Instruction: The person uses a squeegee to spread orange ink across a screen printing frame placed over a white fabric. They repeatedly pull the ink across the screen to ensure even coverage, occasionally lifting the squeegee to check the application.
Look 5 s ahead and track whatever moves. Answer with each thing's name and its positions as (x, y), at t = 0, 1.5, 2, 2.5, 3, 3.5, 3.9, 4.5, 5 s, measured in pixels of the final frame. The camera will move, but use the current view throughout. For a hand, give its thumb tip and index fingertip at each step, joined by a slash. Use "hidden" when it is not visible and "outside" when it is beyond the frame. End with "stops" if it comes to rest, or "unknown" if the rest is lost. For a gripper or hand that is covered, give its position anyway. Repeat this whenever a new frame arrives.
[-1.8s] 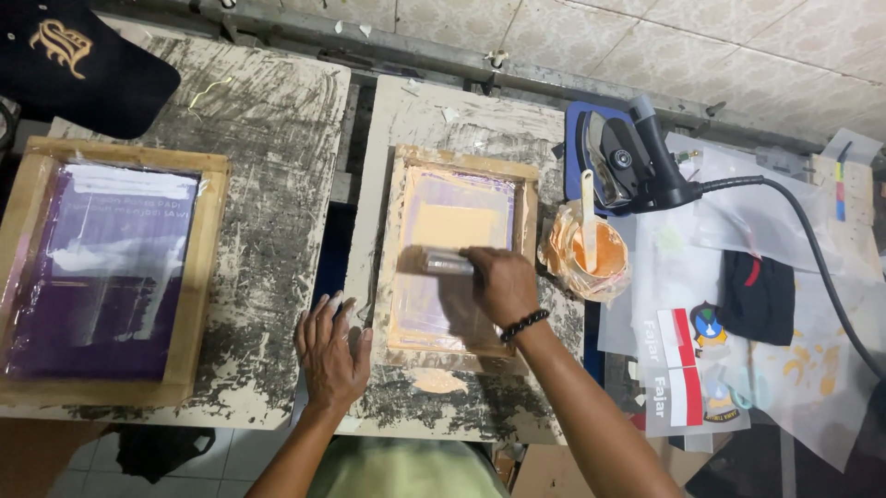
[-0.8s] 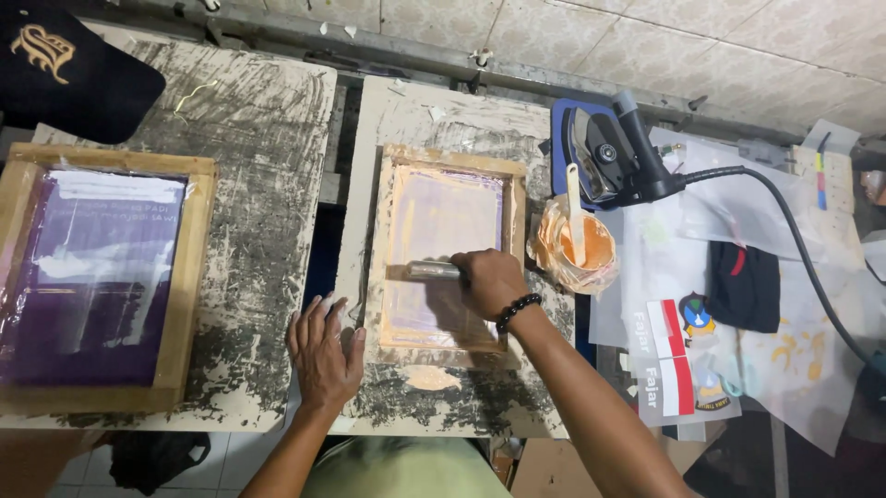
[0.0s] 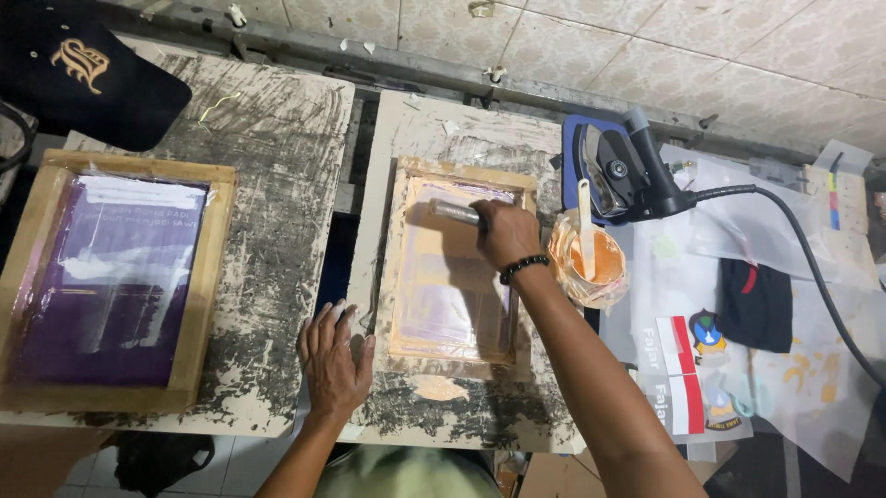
metal-handled squeegee: (472, 216) (473, 236) (451, 230) (475, 269) (507, 258) (527, 325) (533, 361) (527, 372) (529, 379)
left hand: (370, 337)/(353, 308) (368, 338)/(352, 308) (371, 337)/(353, 308) (371, 339)/(352, 308) (367, 341)/(348, 310) (453, 412)/(448, 331) (490, 363)/(528, 295) (472, 379)/(541, 314) (479, 412)/(555, 365)
right hand: (491, 219)/(472, 213) (489, 237)/(472, 234) (458, 231)/(453, 227) (481, 271)/(472, 263) (512, 270)/(515, 245) (548, 337)/(488, 291) (551, 366)/(504, 333) (546, 375)/(504, 346) (547, 381)/(502, 338)

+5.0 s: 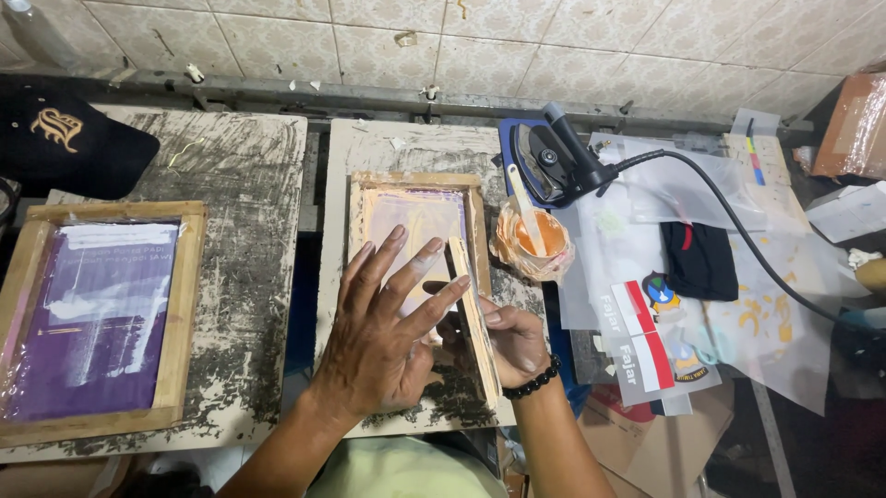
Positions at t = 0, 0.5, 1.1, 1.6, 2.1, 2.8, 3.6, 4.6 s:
metal-handled squeegee: (472, 321) (474, 323) (470, 325) (468, 320) (478, 306) (496, 298) (501, 297) (419, 217)
left hand: (416, 337)/(466, 279) (424, 365)/(475, 317) (418, 371)/(473, 337) (442, 376)/(468, 355) (416, 351)/(415, 297) (322, 257)/(348, 211) (349, 212)/(367, 173) (313, 303)/(307, 289)
right hand: (487, 319)/(445, 290) (488, 323)/(444, 289) (486, 326)/(442, 296) (483, 323)/(436, 288) (494, 312)/(444, 282) (510, 303)/(479, 285) (513, 298)/(485, 278) (432, 228)/(424, 225)

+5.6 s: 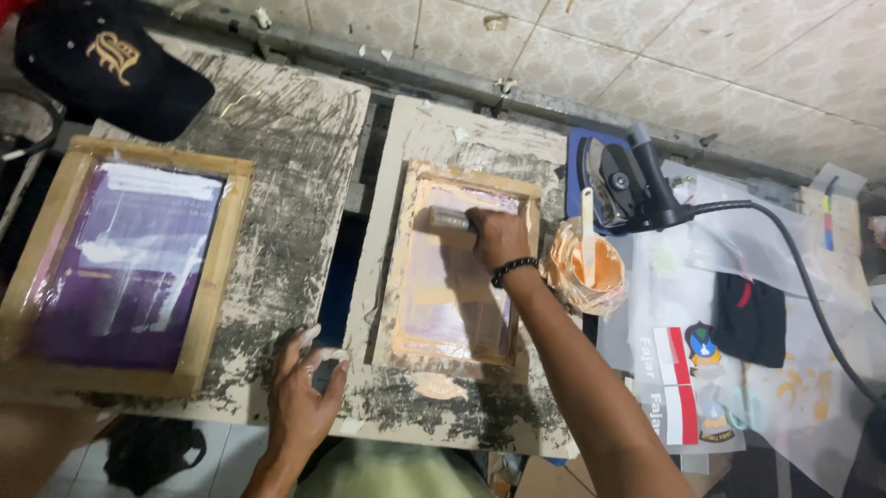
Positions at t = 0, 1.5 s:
left hand: (344, 364)/(332, 361) (355, 348)/(361, 323)

